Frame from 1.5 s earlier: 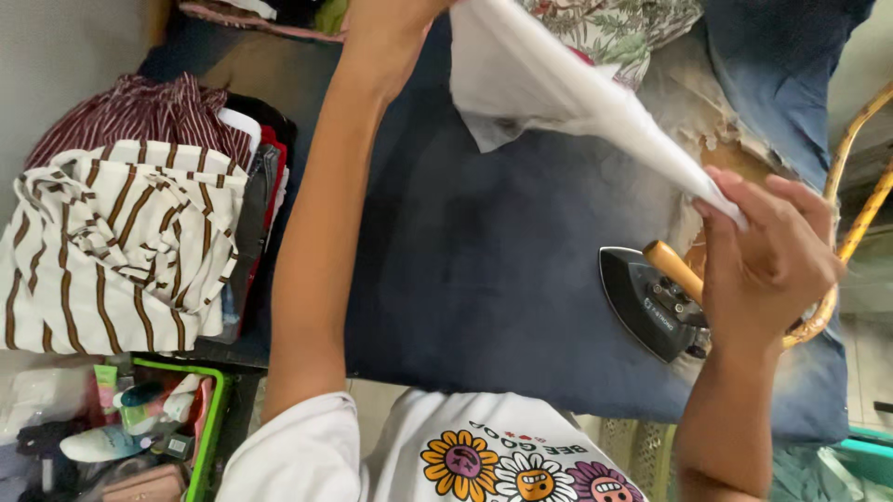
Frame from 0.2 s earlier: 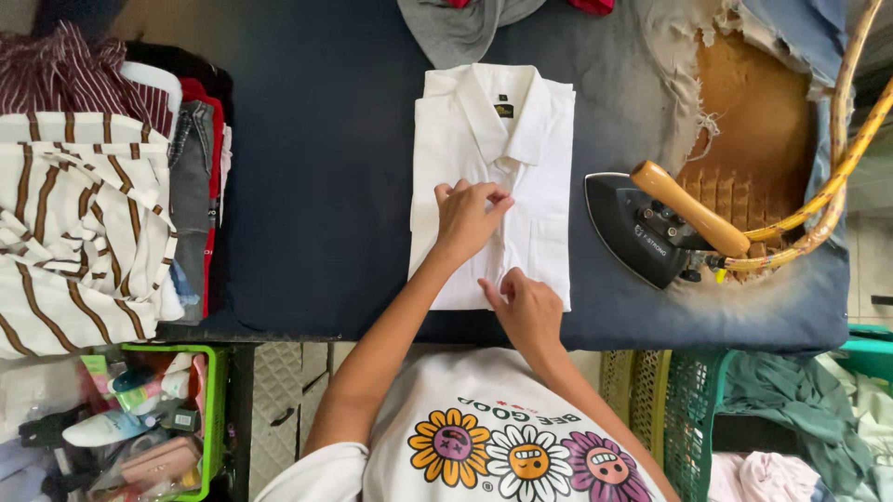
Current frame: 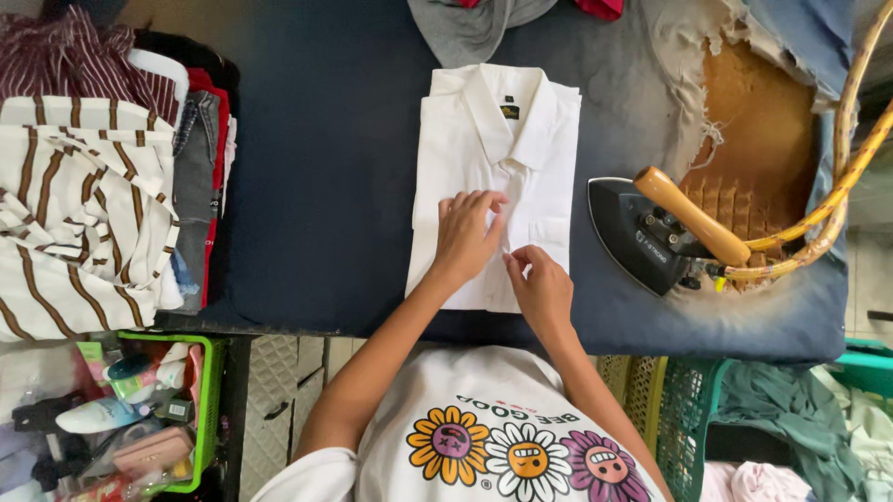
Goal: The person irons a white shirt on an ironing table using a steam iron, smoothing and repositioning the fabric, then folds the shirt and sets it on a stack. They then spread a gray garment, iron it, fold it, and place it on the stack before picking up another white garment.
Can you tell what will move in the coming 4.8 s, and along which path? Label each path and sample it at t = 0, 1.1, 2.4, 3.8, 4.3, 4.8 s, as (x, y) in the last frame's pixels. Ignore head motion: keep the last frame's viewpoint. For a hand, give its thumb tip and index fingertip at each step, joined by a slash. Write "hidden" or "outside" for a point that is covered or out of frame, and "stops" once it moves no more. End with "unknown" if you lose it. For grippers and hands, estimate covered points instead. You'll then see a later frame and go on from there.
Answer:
steam iron with wooden handle: (656, 233) (656, 233) (656, 233) (539, 196) (634, 215) (672, 241)
left hand: (503, 219)/(504, 205) (511, 282)/(492, 242) (503, 286)/(497, 266) (522, 112)/(520, 102) (358, 229)/(359, 228) (487, 332)/(492, 285)
right hand: (506, 257)/(517, 260) (534, 164)/(540, 139) (505, 111)/(515, 107) (585, 192)/(569, 154) (647, 199)/(672, 182) (704, 209)/(728, 217)

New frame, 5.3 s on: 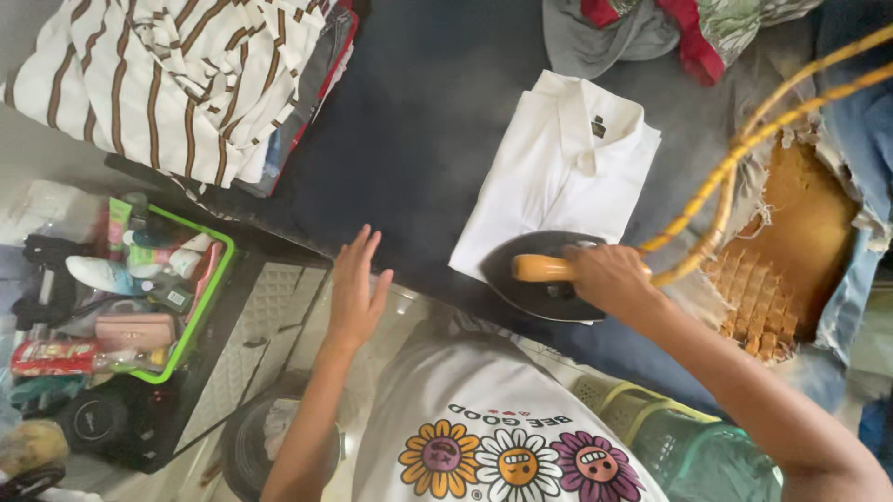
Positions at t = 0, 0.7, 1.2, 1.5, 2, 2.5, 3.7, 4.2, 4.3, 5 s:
white collared shirt: (558, 192) (558, 192) (558, 192) (564, 196) (366, 42) (256, 7) (218, 6) (223, 34) stops
steam iron with wooden handle: (547, 275) (719, 321) stops
long gray garment: (597, 36) (597, 36) (597, 36) (597, 36) (597, 36) (597, 36) (597, 36) (597, 36) (597, 36) (600, 118)
left hand: (388, 271)/(374, 234) (475, 104)/(478, 104) (503, 127)/(488, 96) (476, 249)/(464, 239) (193, 159)/(178, 137) (72, 53)/(74, 44) (7, 51)/(78, 29) (73, 104)/(150, 84) (321, 118)/(382, 138) (582, 201)/(568, 205)
right hand: (584, 273)/(575, 260) (684, 229)/(730, 205) (652, 132)/(679, 105) (623, 138)/(630, 125) outside outside (190, 175)/(145, 103) (480, 186)/(479, 174) (612, 212)/(622, 203) (687, 270)/(727, 221)

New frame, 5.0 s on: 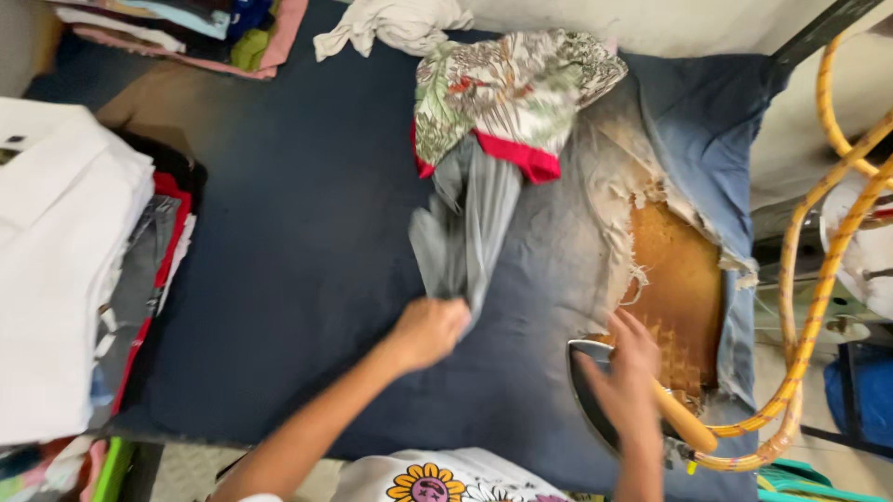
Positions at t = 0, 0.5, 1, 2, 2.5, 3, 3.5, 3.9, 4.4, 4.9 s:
long gray garment: (465, 230) (368, 315) (434, 341) (446, 357) (458, 387) (499, 493) outside outside outside outside
leaf-print garment with red trim: (509, 95) (515, 155) (506, 183) stops
left hand: (467, 317)/(457, 320) (271, 426)/(284, 351) (299, 313)/(312, 277) (363, 378)/(366, 364) (342, 411)/(380, 397) (366, 497)/outside outside outside outside outside
right hand: (584, 367)/(603, 315) (503, 272)/(533, 222) (546, 338)/(600, 281) (493, 416)/(488, 425) (557, 484)/(576, 486) outside outside outside outside outside

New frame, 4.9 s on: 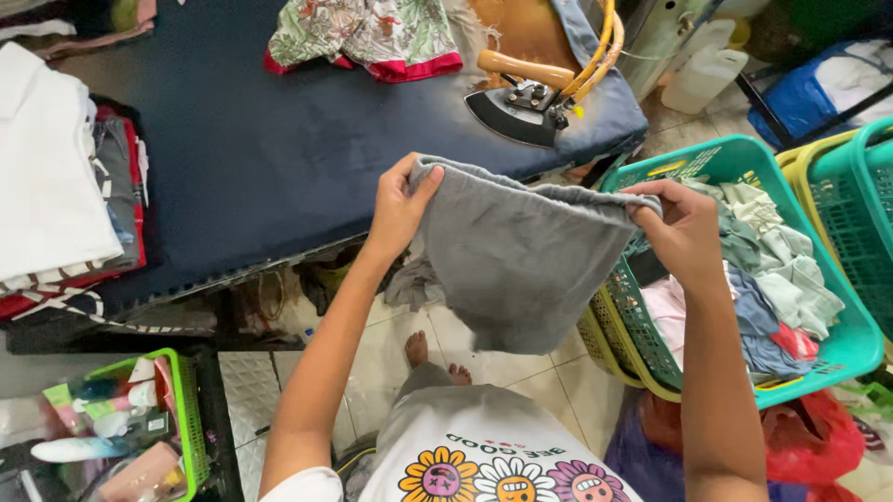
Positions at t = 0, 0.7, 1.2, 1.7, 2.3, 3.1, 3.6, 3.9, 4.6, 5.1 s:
steam iron with wooden handle: (520, 105) (520, 105) (520, 105) (521, 111) (521, 118) outside stops
long gray garment: (523, 251) (507, 208) (536, 209) (479, 88) (367, 171) (314, 141) (323, 145) (380, 141) (528, 39) (461, 84)
leaf-print garment with red trim: (366, 35) (366, 35) (366, 35) (366, 35) (366, 35) (316, 16) (262, 23) stops
left hand: (443, 169)/(437, 181) (446, 170)/(433, 156) (471, 142)/(466, 126) outside (267, 170)/(274, 169) (243, 149)/(267, 148) (188, 100)/(250, 77) (226, 39)/(313, 14) (453, 156)/(468, 151) (336, 130)/(343, 131)
right hand: (635, 206)/(627, 192) (609, 190)/(637, 186) (640, 197)/(650, 191) (444, 228)/(443, 170) (521, 98)/(538, 77) outside (422, 178)/(423, 145) (526, 204)/(528, 181) outside (425, 183)/(430, 149)

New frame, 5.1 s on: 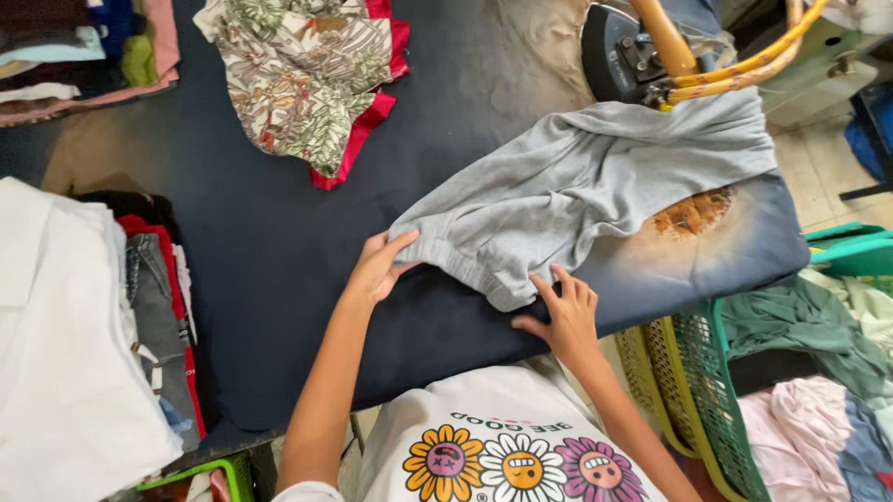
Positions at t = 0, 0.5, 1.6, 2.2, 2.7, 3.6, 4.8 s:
steam iron with wooden handle: (631, 56) (631, 56) (631, 56) (631, 56) (631, 56) (631, 56) (653, 36)
long gray garment: (579, 188) (525, 235) (542, 246) (542, 233) (522, 226) (503, 230) (503, 223)
left hand: (414, 234)/(419, 227) (290, 283)/(282, 299) (282, 273)/(253, 292) (241, 230)/(223, 257) (236, 248)/(231, 265) (298, 352)/(267, 373) (306, 358)/(273, 377)
right hand: (524, 318)/(536, 279) (513, 310)/(496, 299) (826, 224)/(835, 204) (806, 72)/(821, 70) (762, 50)/(775, 42) (757, 16)/(758, 18) (653, 9)/(665, 10)

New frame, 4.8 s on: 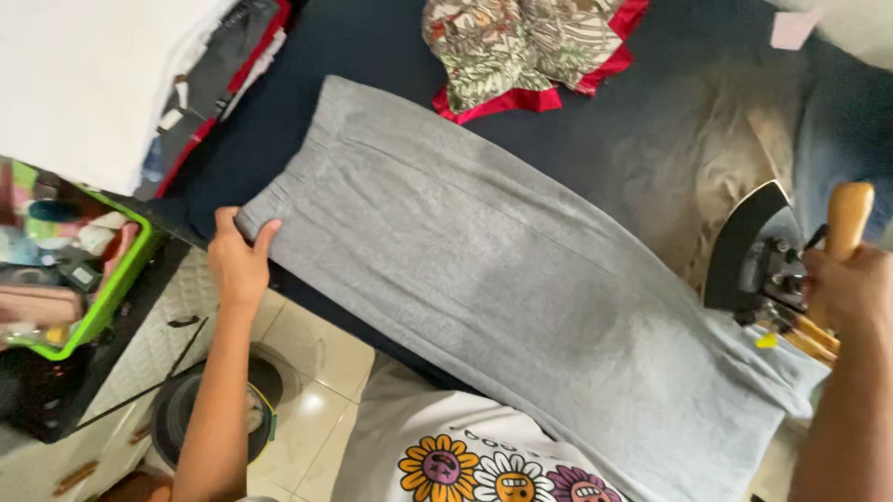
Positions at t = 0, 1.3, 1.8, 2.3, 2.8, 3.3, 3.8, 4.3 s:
steam iron with wooden handle: (770, 265) (674, 410) (541, 262) (712, 358) (582, 106) (579, 127) stops
long gray garment: (523, 279) (503, 296) (485, 293) (498, 290) (514, 295) (509, 307) (584, 308) (579, 289)
left hand: (279, 222)/(240, 210) (341, 88)/(324, 81) (266, 72)/(275, 69) (310, 86)/(299, 87) (269, 106)/(264, 90) (277, 111)/(268, 94) (264, 39)/(280, 25) (167, 126)/(182, 115)
right hand: (794, 248)/(801, 258) (686, 420)/(705, 406) (552, 264)/(556, 259) (742, 370)/(749, 366) (592, 78)/(615, 52) (634, 241)/(638, 230) outside outside

